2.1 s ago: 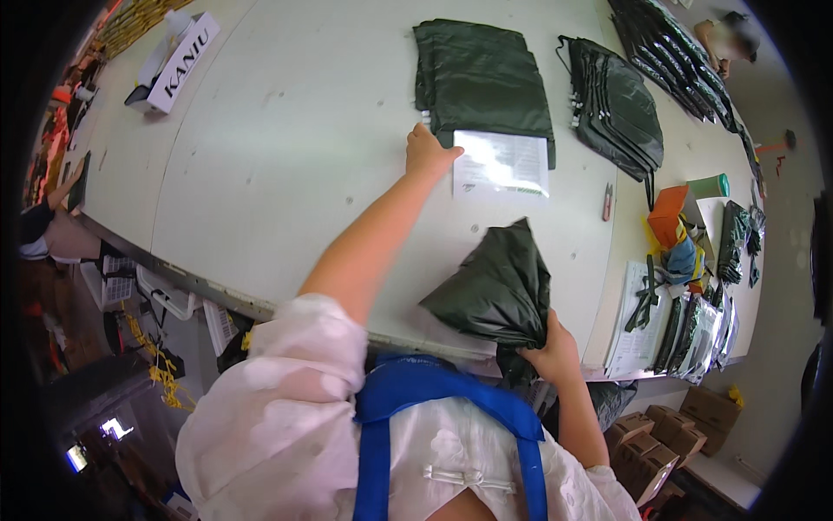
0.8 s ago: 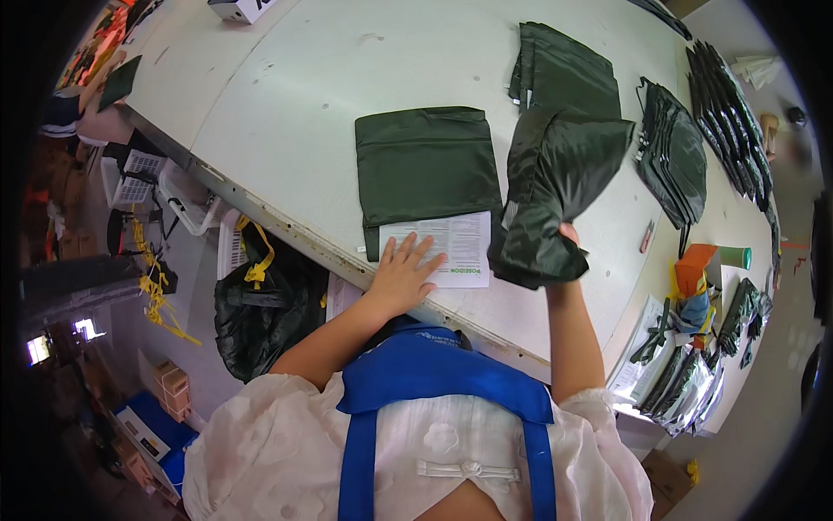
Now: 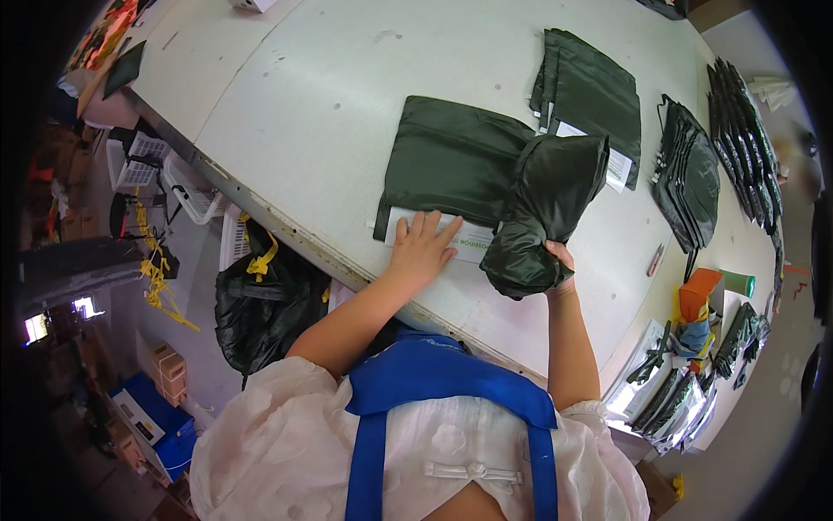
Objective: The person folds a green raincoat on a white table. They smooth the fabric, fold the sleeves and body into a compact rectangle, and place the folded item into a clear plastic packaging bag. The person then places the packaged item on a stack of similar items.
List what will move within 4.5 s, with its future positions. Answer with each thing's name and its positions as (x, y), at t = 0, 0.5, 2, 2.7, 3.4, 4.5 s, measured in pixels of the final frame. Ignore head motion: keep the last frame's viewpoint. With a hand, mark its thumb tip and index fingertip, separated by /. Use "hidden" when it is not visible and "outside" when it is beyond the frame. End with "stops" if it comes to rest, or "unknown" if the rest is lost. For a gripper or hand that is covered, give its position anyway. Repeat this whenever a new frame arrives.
folded green raincoat: (544, 208) (534, 220) (487, 274) (494, 296) (513, 302) (501, 307)
green pouch with clear front: (453, 159) (453, 153) (434, 182) (438, 182) (551, 187) (525, 225)
left hand: (452, 253)/(455, 220) (430, 214)/(440, 200) (412, 253)/(448, 240) (505, 239)/(503, 229) (467, 265)/(466, 212) (507, 304)/(509, 255)
right hand: (549, 243)/(526, 228) (541, 261)/(540, 227) (518, 311)/(526, 278) (502, 304)/(524, 269) (544, 279)/(542, 269) (521, 282)/(522, 278)

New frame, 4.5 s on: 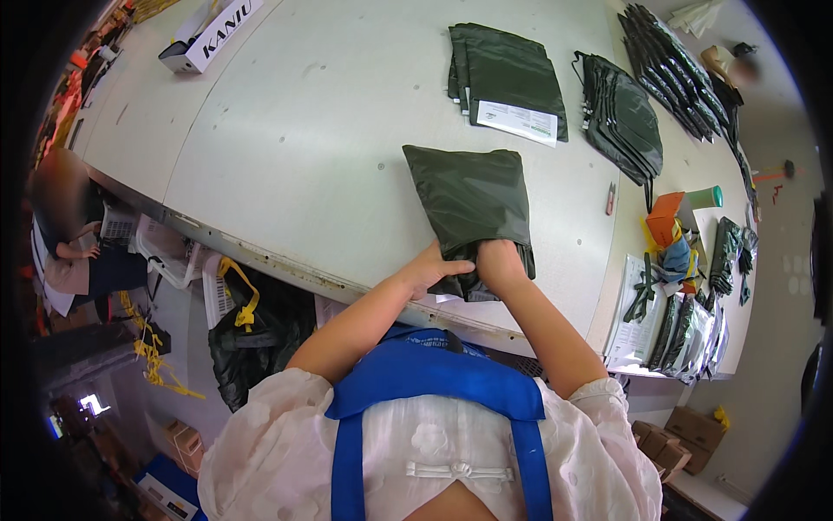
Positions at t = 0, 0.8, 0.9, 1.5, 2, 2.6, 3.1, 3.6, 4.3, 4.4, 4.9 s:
folded green raincoat: (471, 279) (473, 283) (477, 290) (466, 291) (464, 295) (468, 312) (464, 293) (457, 299) (403, 225) (402, 220) (429, 224)
green pouch with clear front: (471, 198) (472, 205) (485, 213) (463, 212) (462, 218) (459, 218) (464, 217) (463, 223) (462, 239) (457, 239) (461, 276)
left hand: (472, 269)/(465, 230) (448, 279)/(442, 241) (445, 288)/(443, 247) (448, 284)/(414, 230) (442, 285)/(429, 239) (513, 273)/(513, 272) (446, 284)/(436, 259) (432, 299)/(426, 251) (448, 306)/(452, 263) (442, 305)/(448, 264) (427, 239)/(412, 225)
right hand: (483, 251)/(484, 248) (468, 230)/(468, 204) unknown

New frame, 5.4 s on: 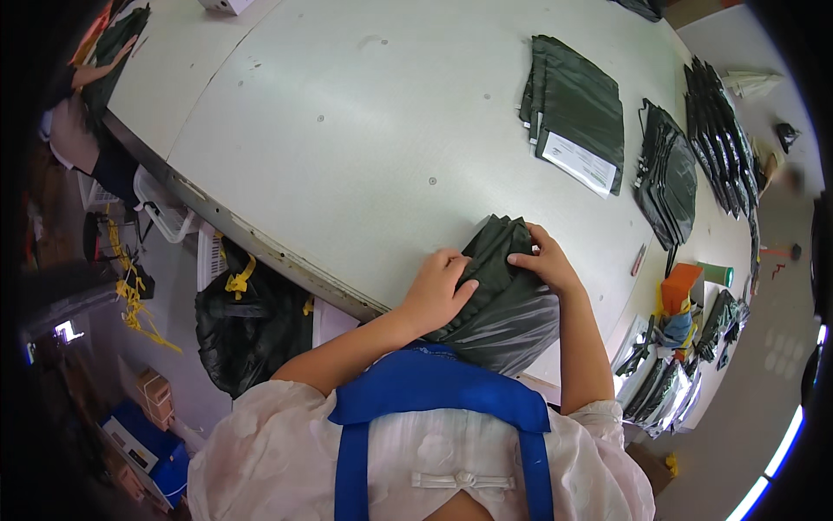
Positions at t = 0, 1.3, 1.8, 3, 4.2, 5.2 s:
folded green raincoat: (492, 254) (495, 275) (505, 266) (508, 293) (496, 287) (505, 289)
green pouch with clear front: (497, 306) (463, 218) (459, 218) (474, 243) (501, 326) (500, 328)
printed paper insert: hidden (468, 209) (463, 204) (474, 225) hidden hidden
left hand: (472, 284)/(468, 260) (455, 298)/(463, 285) (458, 301)/(466, 294) (462, 312)/(495, 289) (486, 295)/(488, 287) (481, 278)/(478, 269)
right hand: (510, 259)/(514, 226) (531, 319)/(525, 302) (453, 284)/(454, 251) (577, 285)/(548, 274) (512, 275)/(519, 255) (519, 288)/(523, 266)

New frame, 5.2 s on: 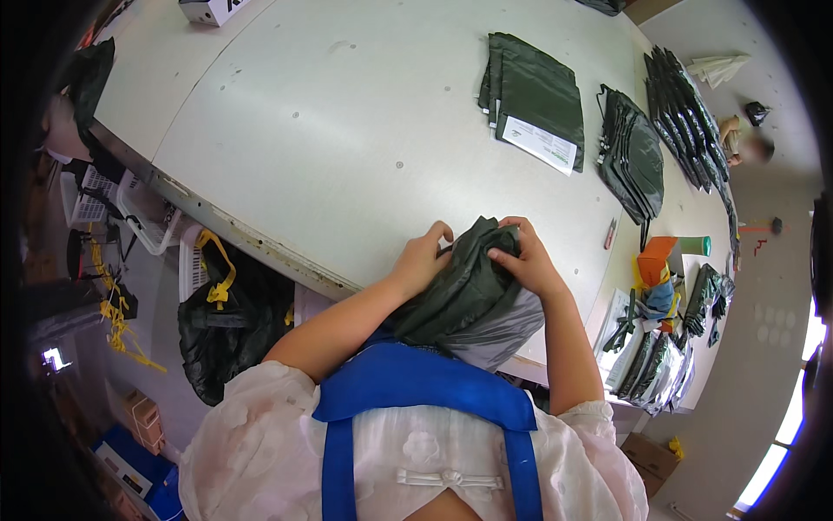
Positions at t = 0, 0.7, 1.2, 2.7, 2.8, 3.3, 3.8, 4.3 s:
green pouch with clear front: (475, 300) (472, 299) (467, 289) (492, 267) stops
left hand: (452, 253)/(447, 245) (463, 242)/(460, 239) (411, 271)/(413, 269) (433, 277)/(430, 256) (435, 277)/(433, 255) (447, 261)/(440, 256) (449, 261)/(448, 253) (456, 266)/(445, 260)
right hand: (489, 256)/(491, 236) (489, 240)/(504, 226) (462, 276)/(481, 237) (434, 299)/(447, 249) (433, 300)/(446, 251) (436, 296)/(462, 246) (438, 316)/(448, 302) (447, 295)/(450, 292)

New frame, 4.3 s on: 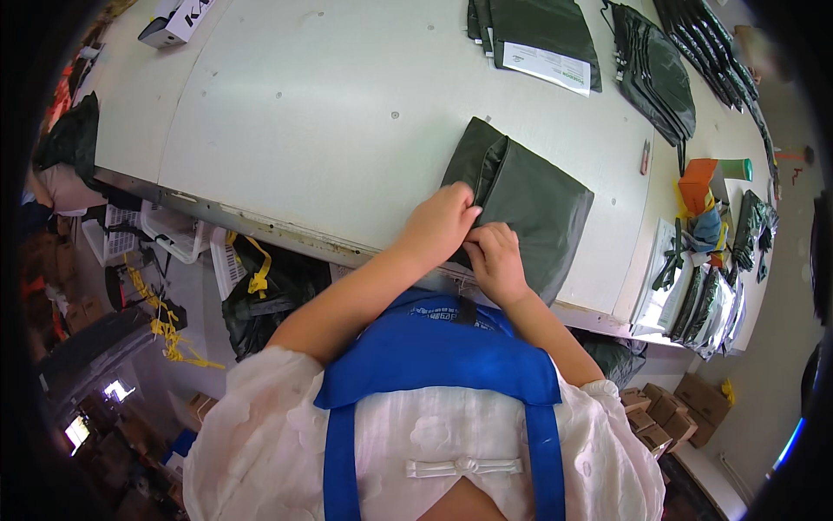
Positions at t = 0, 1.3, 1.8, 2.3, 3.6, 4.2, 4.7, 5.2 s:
green pouch with clear front: (518, 208) (624, 328) (743, 330) (730, 313) hidden hidden hidden (726, 306)
printed paper insert: hidden (628, 329) (749, 334) (736, 315) hidden hidden hidden hidden
loose green raincoat: hidden hidden hidden hidden (230, 356) (222, 453) (243, 443) outside
left hand: (474, 211)/(461, 207) (575, 371)/(627, 333) (599, 312)/(608, 283) (546, 299)/(544, 277) (248, 396)/(245, 378) outside (170, 400)/(169, 363) unknown
right hand: (469, 245)/(471, 241) (634, 346)/(657, 328) (734, 371)/(733, 358) (712, 310)/(717, 317) (316, 309)/(281, 293) (220, 454)/(238, 448) outside/(407, 515) (689, 129)/(668, 95)

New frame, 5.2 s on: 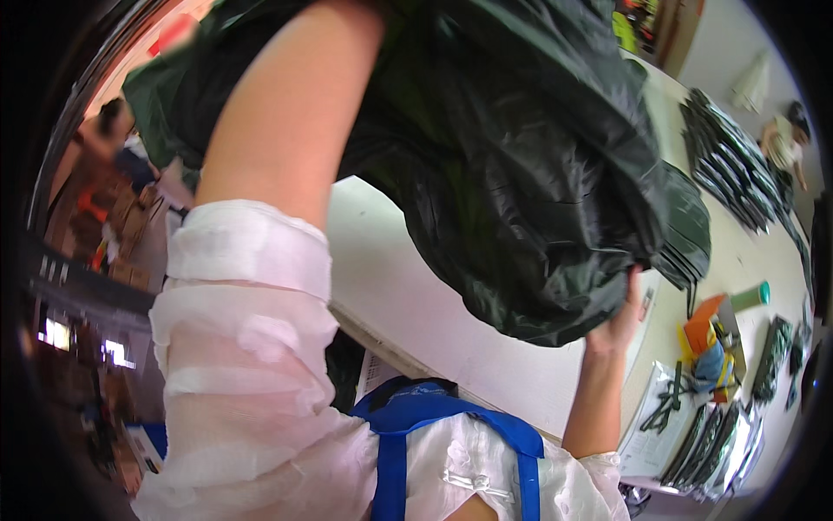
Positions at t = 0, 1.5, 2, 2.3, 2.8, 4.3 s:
loose green raincoat: (508, 156) (361, 241) (439, 177) (438, 187) (429, 154) (411, 209)
left hand: outside (259, 250)/(274, 245) (372, 284)/(385, 282) (368, 272)/(384, 276) (351, 170)/(359, 166) (420, 284)/(438, 266)
right hand: (637, 267)/(614, 242) (420, 236)/(407, 241) (628, 85)/(657, 84) (468, 184)/(491, 148) (604, 168)/(608, 160) (396, 346)/(417, 300)

